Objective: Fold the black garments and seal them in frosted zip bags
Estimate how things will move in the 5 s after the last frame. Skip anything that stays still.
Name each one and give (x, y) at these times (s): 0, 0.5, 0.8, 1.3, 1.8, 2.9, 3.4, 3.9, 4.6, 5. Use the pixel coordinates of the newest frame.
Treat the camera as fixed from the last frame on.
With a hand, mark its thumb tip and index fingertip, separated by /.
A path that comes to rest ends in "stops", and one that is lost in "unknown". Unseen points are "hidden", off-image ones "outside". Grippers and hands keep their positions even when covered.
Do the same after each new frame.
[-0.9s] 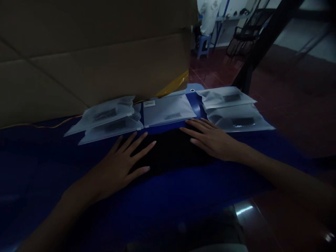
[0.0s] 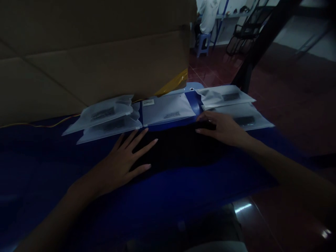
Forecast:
black garment: (173, 148) (180, 149) (181, 148) (169, 158) (168, 158) (176, 150) (167, 157) (171, 152) (171, 146) (166, 166)
frosted zip bag: (167, 110) (167, 110) (167, 110) (167, 110) (167, 110) (167, 110) (167, 110) (167, 110) (166, 111) (166, 123)
left hand: (148, 166)/(155, 141) (158, 167)/(164, 142) (164, 167)/(164, 135) (158, 162)/(165, 137) (160, 164)/(162, 137) (161, 166)/(172, 149) (161, 161)/(165, 137) (166, 174)/(170, 141) (154, 151)/(155, 129) (149, 144)/(153, 139)
right hand: (195, 130)/(196, 123) (199, 128)/(192, 116) (195, 135)/(185, 111) (184, 159)/(170, 148) (186, 159)/(169, 140) (185, 140)/(187, 117) (183, 172)/(170, 152) (179, 178)/(177, 162) (189, 149)/(177, 146) (183, 166)/(175, 166)

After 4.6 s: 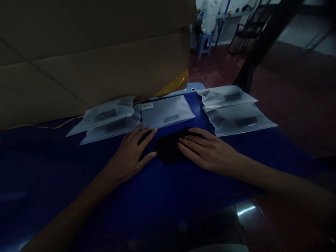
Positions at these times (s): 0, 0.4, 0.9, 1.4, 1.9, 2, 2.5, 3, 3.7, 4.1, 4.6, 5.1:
black garment: (172, 147) (167, 167) (168, 169) (166, 172) (168, 162) (171, 159) (170, 158) (170, 152) (170, 139) (174, 142) hidden hidden
frosted zip bag: (167, 113) (167, 124) (169, 128) (172, 129) (168, 132) (168, 133) (171, 135) (170, 138) (172, 137) (178, 139) (184, 144) (175, 136)
left hand: (155, 152)/(156, 130) (150, 145)/(154, 140) (145, 148)/(151, 144) (153, 157)/(161, 150) (153, 156)/(160, 153) (154, 157)/(161, 156) (155, 158)/(160, 157) (158, 159)/(161, 161) (154, 154)/(156, 155) (153, 159)/(162, 153) (163, 179)/(178, 168) (154, 158)/(160, 157)
right hand: (190, 150)/(178, 147) (184, 167)/(175, 167) (182, 170)/(177, 169) (182, 164)/(173, 161) (189, 148)/(172, 146) (190, 147)/(174, 143) (181, 158)/(166, 155) (182, 158)/(173, 155) (177, 159)/(175, 141) (177, 164)/(177, 147) (176, 185)/(175, 183) (184, 154)/(183, 155)

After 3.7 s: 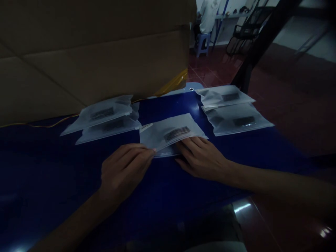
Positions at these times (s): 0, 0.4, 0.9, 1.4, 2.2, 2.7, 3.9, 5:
frosted zip bag: (171, 136) (178, 138) (184, 143) (175, 135) (166, 134) (166, 149) (165, 150) (141, 155)
left hand: (153, 154)/(155, 155) (152, 158)/(161, 152) (162, 178)/(178, 167) (153, 158)/(159, 157) (145, 156)/(147, 161) (159, 174)/(162, 154) (170, 185)/(170, 143) (169, 177)/(176, 149)
right hand: (177, 158)/(174, 140) (176, 163)/(177, 146) (176, 184)/(175, 183) (183, 153)/(183, 155) (201, 134)/(197, 135) (189, 170)/(174, 149) (181, 183)/(168, 142) (179, 174)/(165, 144)

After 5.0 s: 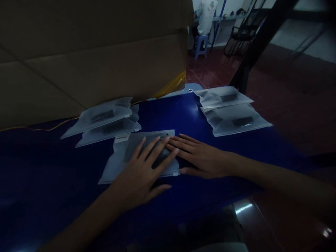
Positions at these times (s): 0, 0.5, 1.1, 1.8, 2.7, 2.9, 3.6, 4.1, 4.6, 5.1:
frosted zip bag: (141, 157) (108, 156) (96, 158) stops
frosted zip bag: (236, 119) (235, 119) (228, 123) (190, 137) (165, 136) (162, 137) (163, 135) (173, 128) (170, 127) (170, 127)
left hand: (169, 179)/(176, 151) (150, 155)/(144, 148) (157, 159)/(156, 144) (175, 185)/(174, 151) (161, 160)/(166, 149) (164, 163)/(171, 159) (151, 150)/(155, 150) (147, 147)/(146, 148) (154, 144)/(157, 146) (153, 140)/(156, 140)
right hand: (179, 175)/(165, 145) (194, 125)/(197, 106) (185, 141)/(188, 120) (183, 176)/(166, 144) (187, 158)/(180, 155) (184, 163)/(178, 162) (187, 158)/(184, 159) (202, 132)/(202, 135) (182, 157)/(171, 148) (171, 150)/(161, 145)

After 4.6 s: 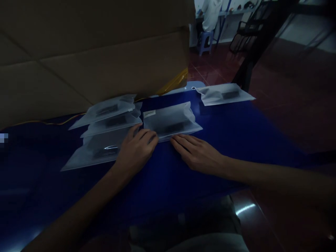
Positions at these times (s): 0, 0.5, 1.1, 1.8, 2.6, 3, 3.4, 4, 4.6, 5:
frosted zip bag: (171, 122) (171, 121) (171, 123) (171, 114) (170, 108) stops
black garment: (171, 127) (169, 131) (172, 141) (169, 142) (181, 141) (180, 138) (177, 143) (182, 135) (178, 138) (175, 140)
left hand: (155, 139)/(158, 140) (155, 134)/(157, 134) (164, 143)/(167, 128) (154, 138)/(159, 129) (173, 160)/(167, 122) (167, 156)/(166, 122) (143, 144)/(159, 124) (152, 143)/(150, 126) (146, 134)/(149, 124) (150, 141)/(148, 139)
right hand: (181, 151)/(171, 142) (171, 144)/(162, 139) (178, 149)/(172, 142) (181, 150)/(176, 144) (188, 119)/(185, 109) (175, 159)/(175, 147) (194, 130)/(192, 116) (214, 117)/(218, 112) (189, 129)/(186, 108) (193, 129)/(194, 127)

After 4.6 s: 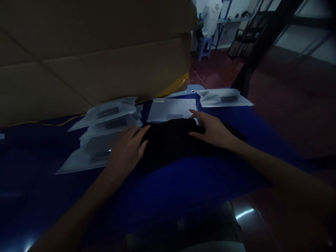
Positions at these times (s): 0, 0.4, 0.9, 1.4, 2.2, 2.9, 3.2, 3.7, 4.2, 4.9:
black garment: (178, 141) (177, 143) (184, 168) (185, 162) (185, 161) (184, 158) (183, 155) (183, 154) (184, 154) (182, 149)
left hand: (147, 137)/(150, 127) (152, 144)/(150, 142) (159, 163)/(173, 173) (174, 185)/(178, 146) (174, 186)/(177, 145) unknown
right hand: (190, 133)/(187, 111) (195, 133)/(196, 131) (227, 201)/(209, 197) (198, 129)/(198, 124) (218, 155)/(215, 152) (192, 151)/(182, 131) (192, 146)/(182, 127) (195, 144)/(187, 125) (196, 138)/(188, 123) (211, 175)/(205, 171)

